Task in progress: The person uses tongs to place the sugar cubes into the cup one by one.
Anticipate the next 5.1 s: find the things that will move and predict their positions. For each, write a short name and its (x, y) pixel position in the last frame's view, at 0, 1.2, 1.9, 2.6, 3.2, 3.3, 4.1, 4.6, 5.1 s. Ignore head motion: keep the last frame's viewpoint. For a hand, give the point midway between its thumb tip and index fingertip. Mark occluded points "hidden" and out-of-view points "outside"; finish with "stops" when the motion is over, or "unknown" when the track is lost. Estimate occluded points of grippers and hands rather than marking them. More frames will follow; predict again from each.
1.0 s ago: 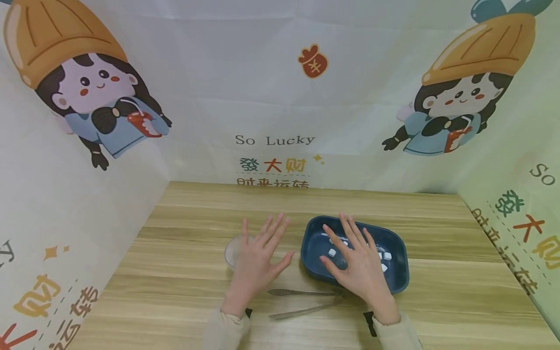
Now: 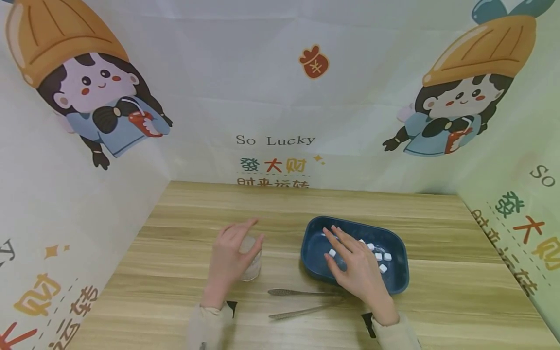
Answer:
left hand: (256, 223) (228, 220) (229, 223) (235, 233) (239, 240) (240, 241) (244, 246) stops
right hand: (314, 237) (312, 242) (303, 256) (299, 269) (291, 284) (290, 287) (290, 295) stops

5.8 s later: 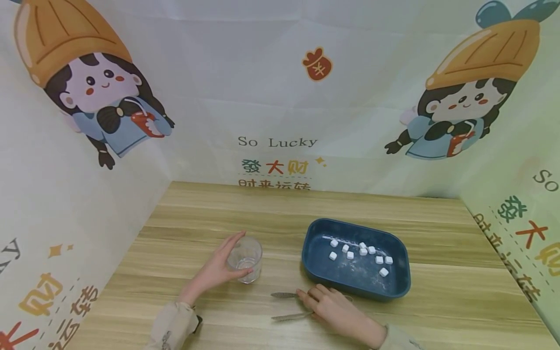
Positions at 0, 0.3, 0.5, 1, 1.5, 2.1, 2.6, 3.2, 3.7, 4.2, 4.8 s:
metal tongs: (307, 304) (308, 303) (308, 303) (310, 299) (315, 295) (322, 286) (330, 275) (342, 268) (353, 257) (359, 253) (363, 249)
right hand: (295, 293) (295, 293) (295, 294) (300, 291) (304, 286) (310, 281) (318, 272) (328, 263) (340, 255) (344, 251) (347, 246)

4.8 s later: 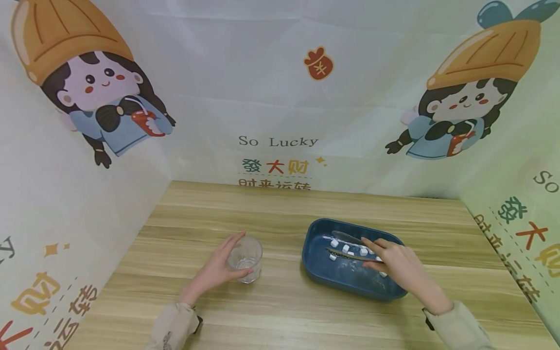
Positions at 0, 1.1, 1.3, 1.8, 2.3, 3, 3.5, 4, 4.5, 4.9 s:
white sugar cube: (333, 257) (333, 257) (333, 257) (333, 257) (333, 257) (334, 256) (334, 255) (334, 252) (332, 246) (331, 242)

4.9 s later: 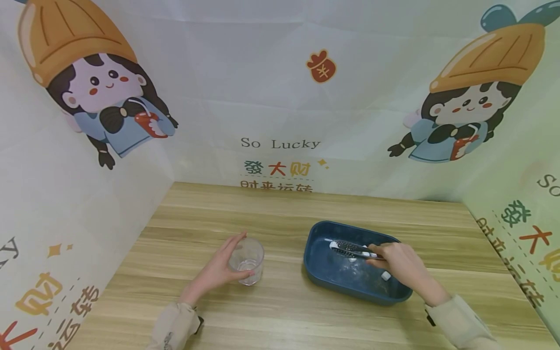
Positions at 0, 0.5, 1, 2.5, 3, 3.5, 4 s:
metal tongs: (364, 252) (366, 250) (364, 246) (345, 241) (331, 240) (312, 238) (293, 236)
white sugar cube: (333, 244) (335, 239) (332, 233) (312, 223) (298, 222) (278, 221) (259, 225)
right hand: (355, 249) (357, 248) (356, 244) (337, 241) (324, 241) (307, 240) (291, 239)

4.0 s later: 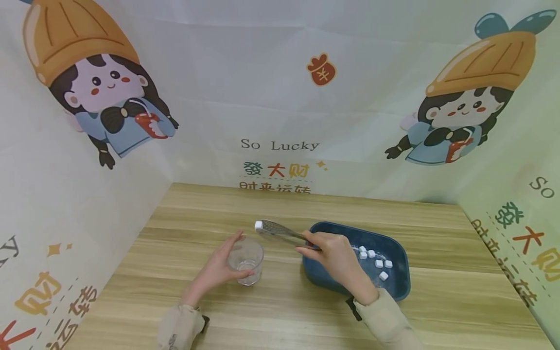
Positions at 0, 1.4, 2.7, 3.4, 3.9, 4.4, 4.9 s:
metal tongs: (292, 236) (274, 242) (271, 240) (271, 239) (274, 238) (283, 232) (294, 221)
white sugar cube: (259, 225) (244, 245) hidden hidden hidden hidden hidden
right hand: (291, 239) (276, 240) (272, 236) (274, 234) (276, 235) (282, 230) (293, 226)

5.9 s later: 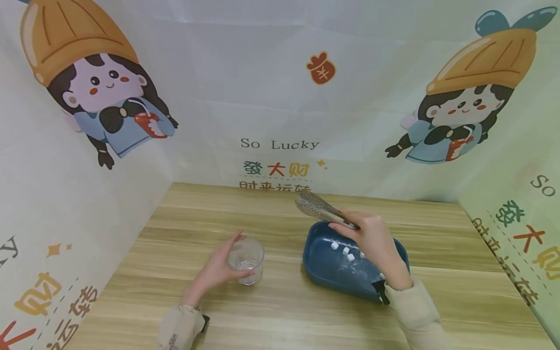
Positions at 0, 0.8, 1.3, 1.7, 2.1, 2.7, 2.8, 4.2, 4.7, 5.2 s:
metal tongs: (327, 213) (359, 215) (370, 224) (374, 230) (378, 239) (380, 247) (380, 247) (375, 254) stops
right hand: (322, 218) (350, 219) (363, 227) (364, 230) (365, 239) (370, 247) (370, 247) (368, 257) stops

